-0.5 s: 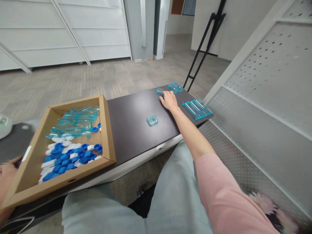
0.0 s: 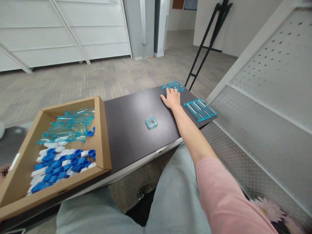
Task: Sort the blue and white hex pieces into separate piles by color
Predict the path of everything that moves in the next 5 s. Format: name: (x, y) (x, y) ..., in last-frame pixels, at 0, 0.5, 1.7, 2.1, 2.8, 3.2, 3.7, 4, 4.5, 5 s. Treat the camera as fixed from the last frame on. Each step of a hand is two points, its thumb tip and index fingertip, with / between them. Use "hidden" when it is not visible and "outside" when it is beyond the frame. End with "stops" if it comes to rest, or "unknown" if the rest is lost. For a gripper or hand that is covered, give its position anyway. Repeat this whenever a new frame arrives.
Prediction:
wavy clear teal track piece: hidden hidden (37, 107) (125, 106) (166, 120) (164, 121) stops
right hand: (161, 95)/(165, 89) (161, 96)/(162, 90) (63, 108)/(69, 119) (133, 116)/(138, 111) (166, 123)/(168, 113) (165, 126)/(165, 121) (170, 125)/(166, 121) (169, 127)/(165, 122) stops

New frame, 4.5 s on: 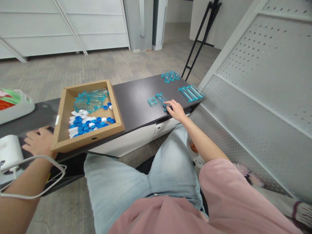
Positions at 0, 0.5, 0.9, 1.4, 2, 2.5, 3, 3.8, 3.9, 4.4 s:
straight clear teal track piece: hidden hidden hidden hidden (93, 98) (106, 73) (117, 105) (177, 94) (178, 94) (180, 95)
wavy clear teal track piece: hidden hidden hidden hidden hidden (93, 83) (112, 111) (109, 109) stops
left hand: (44, 131)/(44, 130) (45, 130)/(45, 131) (47, 130)/(47, 131) (54, 129)/(50, 128) (59, 129)/(52, 127) (49, 131)/(51, 128) (48, 130)/(50, 128) unknown
right hand: (167, 107)/(163, 104) (167, 107)/(163, 105) (169, 105)/(166, 99) (140, 100)/(139, 97) (98, 98)/(98, 99) (109, 74)/(116, 77) (125, 105)/(126, 107) (179, 98)/(177, 96) (180, 100)/(178, 97) (182, 100)/(180, 97)

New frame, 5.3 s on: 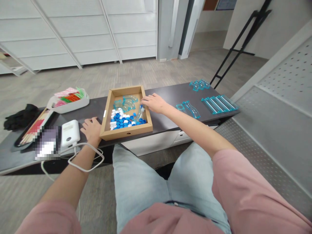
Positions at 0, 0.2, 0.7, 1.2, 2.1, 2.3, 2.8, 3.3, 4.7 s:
wavy clear teal track piece: (140, 113) (140, 113) (141, 114) (136, 108) (198, 93) (212, 90) (208, 95) (203, 101) (204, 104)
right hand: (149, 104)/(140, 105) (147, 104)/(141, 104) (144, 112)/(140, 108) (140, 106)/(141, 105) (199, 100)/(199, 99) (215, 97)/(217, 97) (210, 86)/(213, 83) (197, 96)/(195, 94) (195, 113)/(194, 108)

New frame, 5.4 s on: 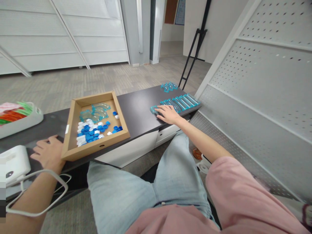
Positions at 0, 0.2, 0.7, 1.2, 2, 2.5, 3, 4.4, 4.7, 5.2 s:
square clear teal piece: hidden hidden hidden (86, 116) (131, 93) (161, 116) stops
curved clear teal track piece: hidden hidden hidden hidden (102, 107) (102, 107) (102, 107) (113, 102) (127, 105) (137, 106)
curved clear teal track piece: hidden hidden hidden hidden (101, 114) (101, 114) (101, 114) (96, 108) (110, 110) (132, 110)
left hand: (53, 141)/(55, 138) (54, 141)/(56, 138) (57, 139)/(57, 138) (59, 139)/(59, 137) (59, 138)/(57, 137) (56, 139)/(57, 139) (56, 140)/(58, 138) (60, 139)/(59, 137) (58, 140)/(59, 136) (55, 139)/(58, 136)
right hand: (158, 115)/(155, 109) (158, 115)/(155, 108) (151, 112)/(149, 107) (91, 114)/(86, 109) (133, 100)/(130, 89) (162, 119)/(157, 113) (162, 116)/(157, 112) (110, 103)/(112, 102) (126, 102)/(128, 101) (139, 103)/(140, 102)

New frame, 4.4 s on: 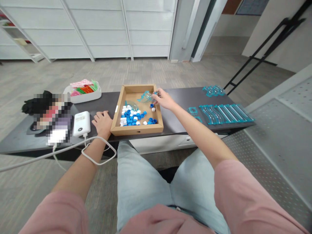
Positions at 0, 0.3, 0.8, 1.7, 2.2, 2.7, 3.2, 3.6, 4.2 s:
curved clear teal track piece: (153, 95) (164, 100) (173, 104) (193, 95) (190, 97) (183, 98) (182, 95) (191, 96) (189, 96)
curved clear teal track piece: (143, 98) (155, 103) (178, 108) stops
left hand: (109, 115)/(108, 113) (108, 115)/(108, 113) (107, 114)/(108, 113) (108, 118)/(105, 108) (104, 120)/(100, 117) unknown
right hand: (151, 95)/(153, 94) (166, 97)/(167, 97) (177, 102)/(179, 101) (196, 96)/(199, 92) (195, 93)/(195, 91) (180, 98)/(184, 93) (181, 99)/(179, 97) (195, 97)/(192, 96) (199, 98)/(194, 97)

